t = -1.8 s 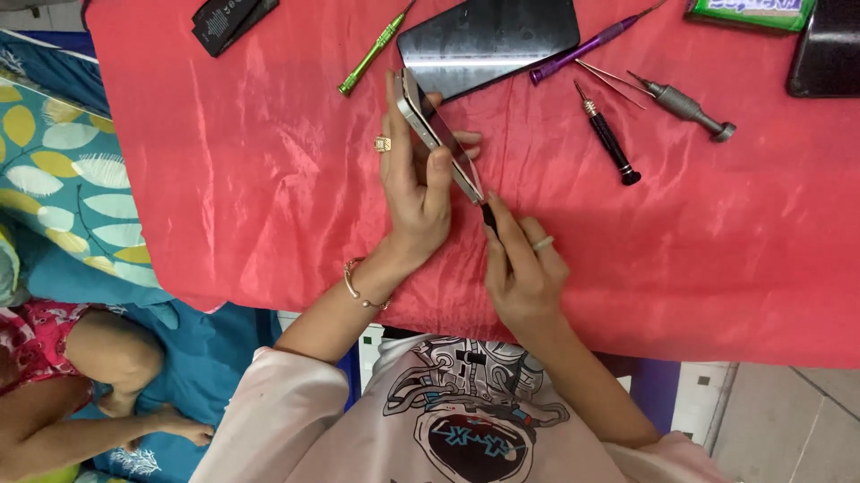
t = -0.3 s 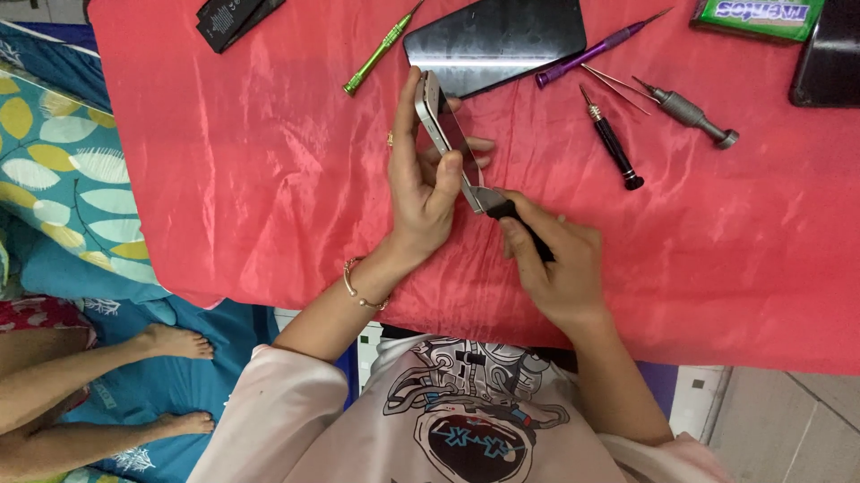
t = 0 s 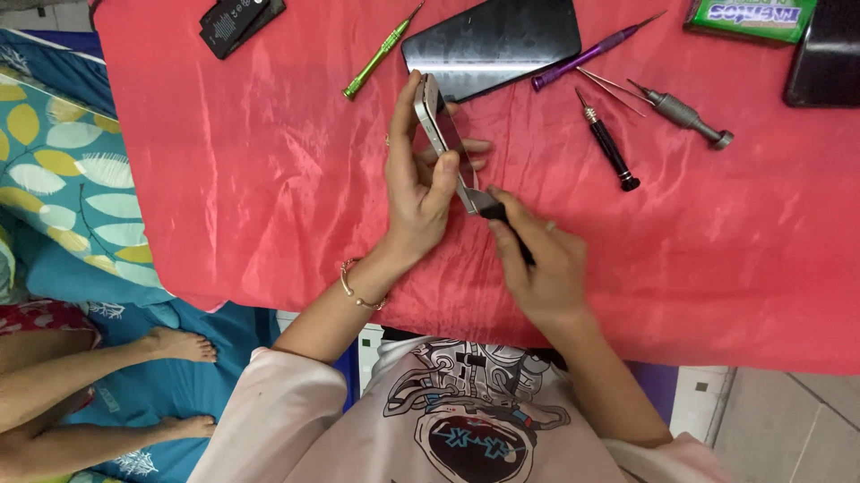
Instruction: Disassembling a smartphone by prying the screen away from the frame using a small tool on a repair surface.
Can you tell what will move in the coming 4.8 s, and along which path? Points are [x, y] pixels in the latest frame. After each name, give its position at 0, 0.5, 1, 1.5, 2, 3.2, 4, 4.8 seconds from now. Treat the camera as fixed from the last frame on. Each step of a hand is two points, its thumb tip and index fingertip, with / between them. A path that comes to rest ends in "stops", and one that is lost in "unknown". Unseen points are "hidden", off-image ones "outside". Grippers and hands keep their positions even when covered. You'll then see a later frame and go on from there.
white smartphone: [446, 142] [453, 147] [453, 152] [477, 177] [507, 200] [452, 154] stops
black-handled pry tool: [500, 216] [502, 211] [512, 231] [590, 215] [567, 206] [520, 260] stops
left hand: [460, 152]/[414, 83] [464, 155]/[411, 87] [468, 169]/[414, 85] [506, 221]/[452, 115] [516, 253]/[497, 145] [445, 144]/[432, 71] [444, 154]/[413, 72] [445, 162]/[411, 73]
right hand: [499, 225]/[497, 186] [503, 218]/[511, 186] [503, 230]/[505, 206] [532, 218]/[541, 187] [509, 235]/[519, 161] [514, 269]/[508, 240] [510, 253]/[515, 219] [507, 258]/[509, 225]

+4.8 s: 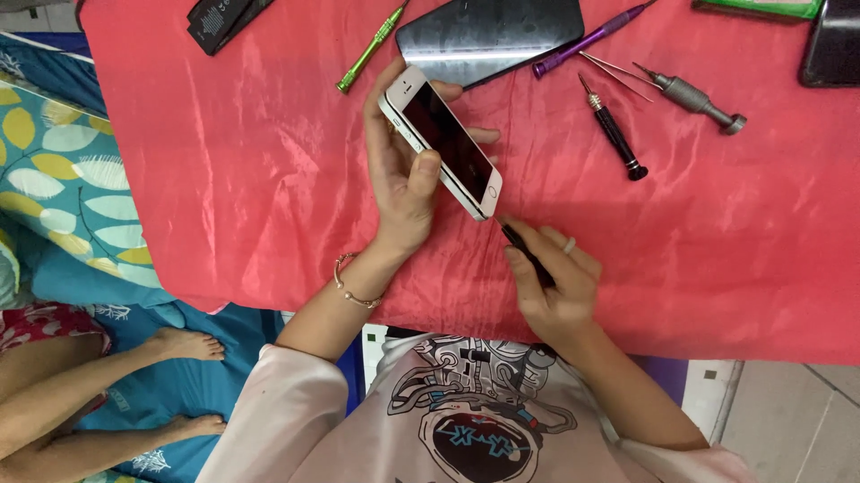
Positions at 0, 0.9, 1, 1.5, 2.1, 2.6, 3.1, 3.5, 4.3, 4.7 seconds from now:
white smartphone: [442, 142] [444, 150] [444, 152] [454, 159] [466, 161] [469, 156] [433, 169] [430, 162] [408, 175] [414, 176]
black-handled pry tool: [521, 247] [520, 259] [518, 262] [525, 263] [532, 262] [510, 265] [478, 292] [481, 290] [494, 289] [501, 285]
left hand: [436, 153]/[400, 62] [426, 169]/[401, 71] [427, 169]/[402, 72] [450, 181]/[412, 82] [457, 191]/[435, 86] [446, 181]/[436, 78] [370, 195]/[376, 76] [381, 193]/[367, 76] [377, 252]/[309, 130] [391, 239]/[298, 133]
right hand: [507, 250]/[508, 217] [516, 262]/[521, 227] [524, 269]/[525, 231] [529, 271]/[528, 240] [536, 275]/[531, 244] [513, 278]/[511, 243] [481, 305]/[478, 266] [486, 299]/[487, 266] [493, 298]/[498, 256] [492, 298]/[501, 251]

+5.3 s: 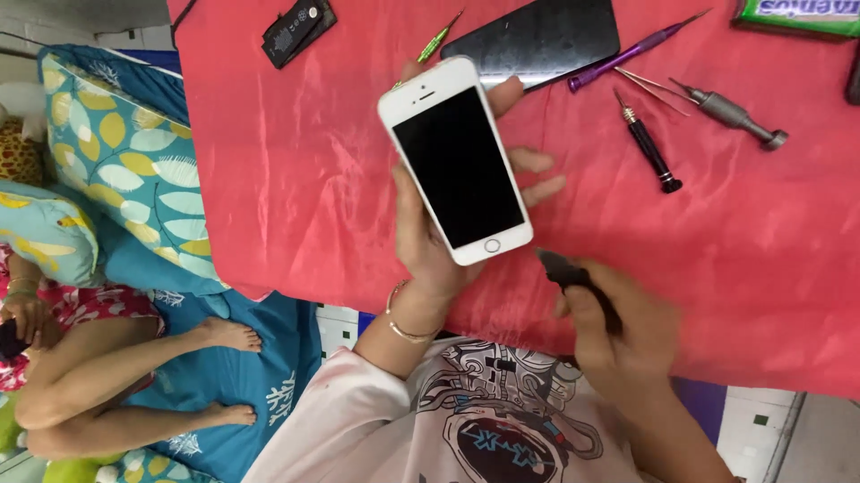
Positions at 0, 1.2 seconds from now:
white smartphone: [456, 162] [460, 193]
black-handled pry tool: [578, 279] [552, 260]
left hand: [395, 163]/[457, 83] [414, 194]/[426, 118]
right hand: [577, 295]/[567, 266] [551, 275]/[561, 242]

